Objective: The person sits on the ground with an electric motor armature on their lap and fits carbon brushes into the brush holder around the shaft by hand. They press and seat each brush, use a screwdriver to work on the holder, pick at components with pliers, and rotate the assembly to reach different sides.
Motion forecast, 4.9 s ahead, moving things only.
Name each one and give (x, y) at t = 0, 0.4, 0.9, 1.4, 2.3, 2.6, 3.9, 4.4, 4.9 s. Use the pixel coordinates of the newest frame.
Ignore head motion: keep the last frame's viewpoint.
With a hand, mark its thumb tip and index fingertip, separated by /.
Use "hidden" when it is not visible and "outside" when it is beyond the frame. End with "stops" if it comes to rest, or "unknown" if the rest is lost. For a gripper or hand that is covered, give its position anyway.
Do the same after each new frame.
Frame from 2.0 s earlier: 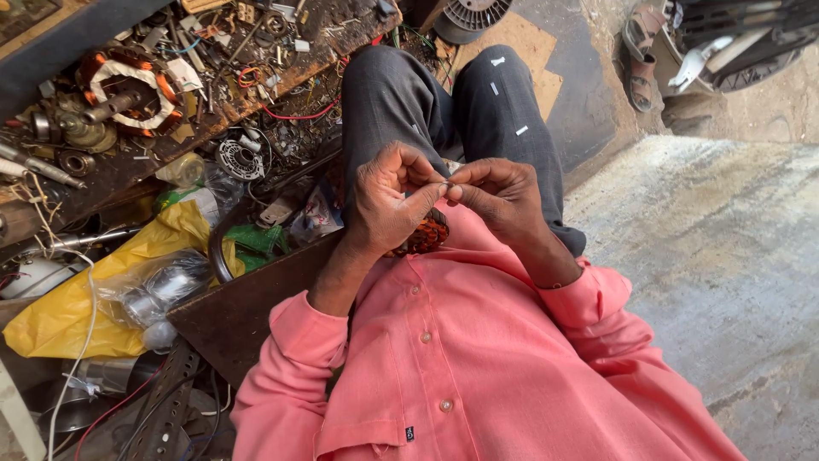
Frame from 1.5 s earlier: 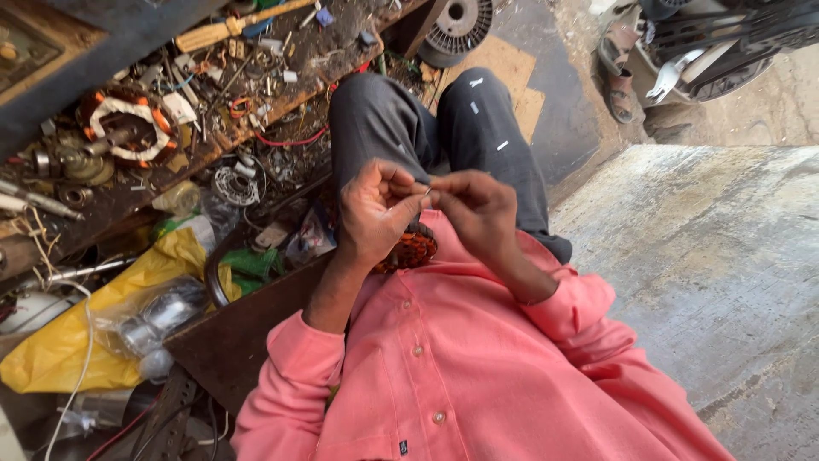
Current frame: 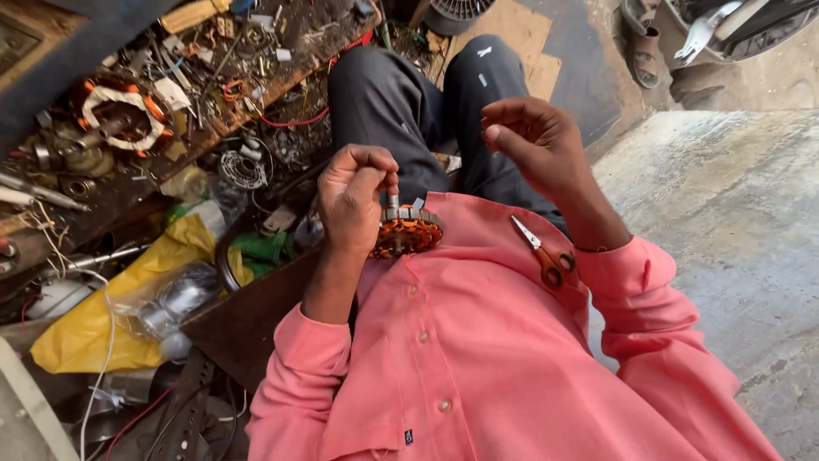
copper-wound motor armature with shaft: (402, 230) (404, 228) (402, 228) (412, 215) (379, 221) (375, 223) (400, 233) stops
orange-handled scissors: (543, 251) (543, 251) (543, 251) (543, 251) (543, 251) (543, 251) (441, 217) stops
small white insulation paper piece: hidden hidden hidden outside outside hidden (433, 164) (435, 165) (438, 169)
left hand: (379, 169)/(382, 164) (382, 168)/(385, 162) (382, 163)/(386, 158) (413, 136)/(416, 125) outside outside (426, 163)/(417, 151) (424, 164)/(401, 134) (428, 166)/(406, 138)
right hand: (491, 132)/(487, 116) (401, 134)/(380, 99) (400, 99)/(398, 92) (430, 153)/(425, 110) (391, 225)/(376, 189) (388, 225)/(371, 188) (457, 233)/(444, 184) stops

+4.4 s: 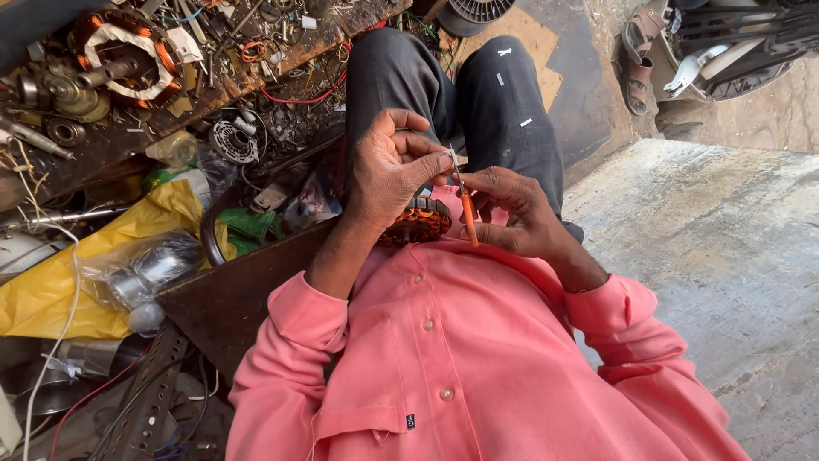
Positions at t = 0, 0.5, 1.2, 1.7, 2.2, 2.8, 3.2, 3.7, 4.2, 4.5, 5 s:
copper-wound motor armature with shaft: (417, 223) (417, 223) (417, 223) (417, 223) (417, 223) (417, 223) (417, 223) (407, 210) stops
orange-handled scissors: (466, 206) (468, 207) (524, 245) hidden hidden hidden hidden (531, 248) stops
small white insulation paper piece: (454, 159) (456, 163) (463, 157) (438, 147) (445, 160) (441, 146) (433, 142) (380, 195) (403, 215) stops
left hand: (445, 156)/(424, 125) (447, 159)/(428, 129) (447, 162)/(452, 153) (435, 151)/(429, 125) (442, 157)/(430, 137) (440, 148)/(424, 126) (435, 141)/(423, 113) (373, 195)/(372, 188) (397, 229)/(401, 216) (387, 233)/(398, 224) (397, 227)/(401, 218)
right hand: (468, 234)/(459, 180) (469, 230)/(460, 182) (523, 260)/(513, 247) (450, 154)/(447, 145) (452, 163)/(448, 155) (454, 153)/(451, 141) (451, 161)/(440, 141) (418, 223)/(408, 187) (424, 220)/(408, 196) (419, 224)/(405, 201) (414, 227)/(407, 205)

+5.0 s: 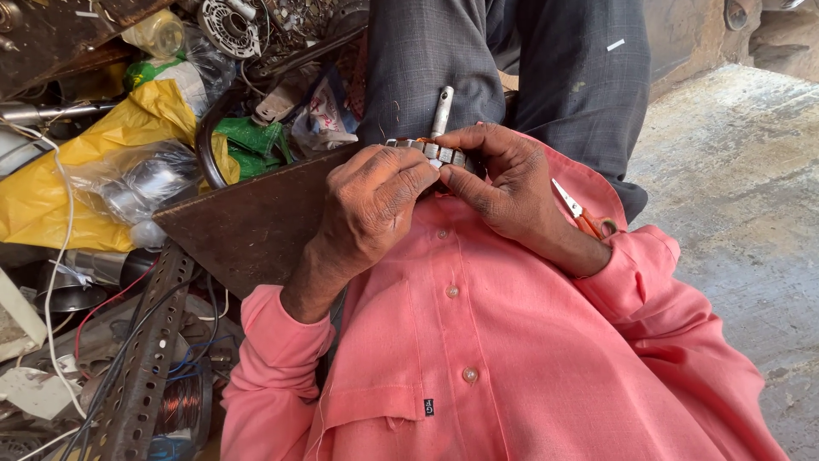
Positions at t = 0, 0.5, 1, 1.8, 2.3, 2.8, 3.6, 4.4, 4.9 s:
copper-wound motor armature with shaft: (435, 158) (445, 155) (430, 153) (435, 209) (438, 229) (450, 235) (443, 157) (445, 164) (457, 159)
left hand: (424, 175)/(431, 166) (438, 172)/(438, 158) (441, 156)/(434, 142) (436, 221)/(424, 196) (432, 234)/(432, 210) (440, 232)/(436, 226) (422, 171)/(439, 160) (426, 167)/(442, 160) (426, 156)/(439, 160)
right hand: (444, 173)/(438, 145) (448, 172)/(440, 141) (450, 162)/(439, 141) (455, 227)/(445, 200) (467, 244)/(462, 215) (466, 255)/(458, 233) (455, 174)/(450, 136) (464, 185)/(451, 140) (453, 175)/(459, 149)

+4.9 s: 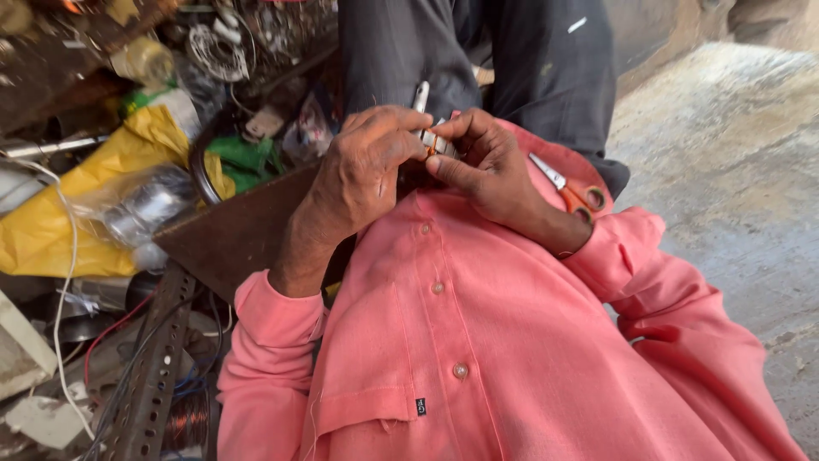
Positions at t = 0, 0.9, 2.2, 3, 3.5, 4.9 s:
copper-wound motor armature with shaft: (433, 145) (407, 147) (438, 159) stops
orange-handled scissors: (566, 191) (566, 191) (552, 151) (510, 129) (568, 132) hidden
small white insulation paper piece: hidden hidden (491, 71) (494, 67) (490, 68) (505, 100)
left hand: (404, 148)/(417, 150) outside (487, 72)/(481, 37) (487, 64)/(465, 15) (486, 70)/(474, 33) (495, 101)/(483, 73)
right hand: (435, 165)/(438, 139) (431, 145)/(418, 119) (553, 176)/(552, 114) (512, 159)/(502, 104) (566, 159)/(559, 105) (514, 100)/(515, 91)

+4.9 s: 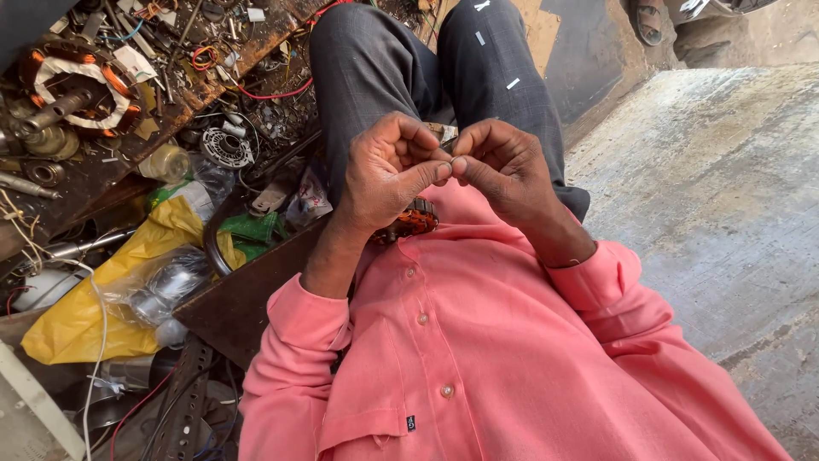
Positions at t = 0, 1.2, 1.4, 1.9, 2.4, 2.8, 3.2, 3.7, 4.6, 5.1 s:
copper-wound motor armature with shaft: (409, 220) (388, 207) (387, 211) (386, 209) (392, 212) (391, 213) (395, 209) (403, 205) (394, 204) (395, 204)
small white insulation paper piece: (452, 161) (370, 134) (363, 202) (377, 215) (388, 223) (383, 222) (387, 214) (390, 213) hidden hidden
left hand: (444, 164)/(429, 143) (366, 136)/(363, 125) (351, 207)/(345, 205) (371, 228)/(373, 219) (375, 230)/(375, 224) (376, 231)/(377, 225) (379, 225)/(383, 218) (385, 223)/(382, 198) (381, 203)/(372, 191) (376, 211)/(376, 200)
right hand: (459, 160)/(459, 153) (398, 215)/(382, 182) (397, 225)/(380, 192) (398, 222)/(385, 198) (399, 227)/(392, 204) (398, 226)/(391, 204) (400, 223)/(394, 201) (402, 224)/(392, 195) (405, 221)/(388, 189) (399, 225)/(381, 189)

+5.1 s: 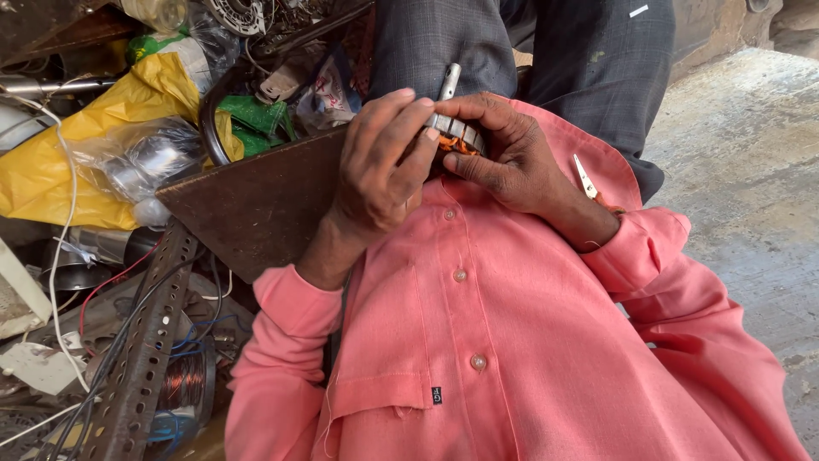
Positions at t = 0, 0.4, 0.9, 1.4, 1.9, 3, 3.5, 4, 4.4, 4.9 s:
copper-wound motor armature with shaft: (447, 134) (445, 132) (432, 126) (425, 120) (427, 128) (454, 130) (453, 138) (460, 133) (472, 137) (470, 138)
left hand: (426, 138)/(434, 126) (425, 137)/(430, 117) (416, 143)/(421, 121) (425, 130)/(421, 122) (308, 109)/(312, 93) (425, 159)/(442, 134) (427, 161)/(444, 141) (436, 161)/(452, 140) (457, 75)/(473, 67) (452, 82)/(467, 74)
right hand: (447, 162)/(437, 111) (456, 170)/(449, 115) (445, 164)/(427, 113) (431, 149)/(417, 94) (454, 149)/(444, 91) (461, 154)/(455, 109) (476, 149)/(464, 119) (479, 149)/(472, 120) (480, 154)/(472, 113) (488, 191)/(492, 141)

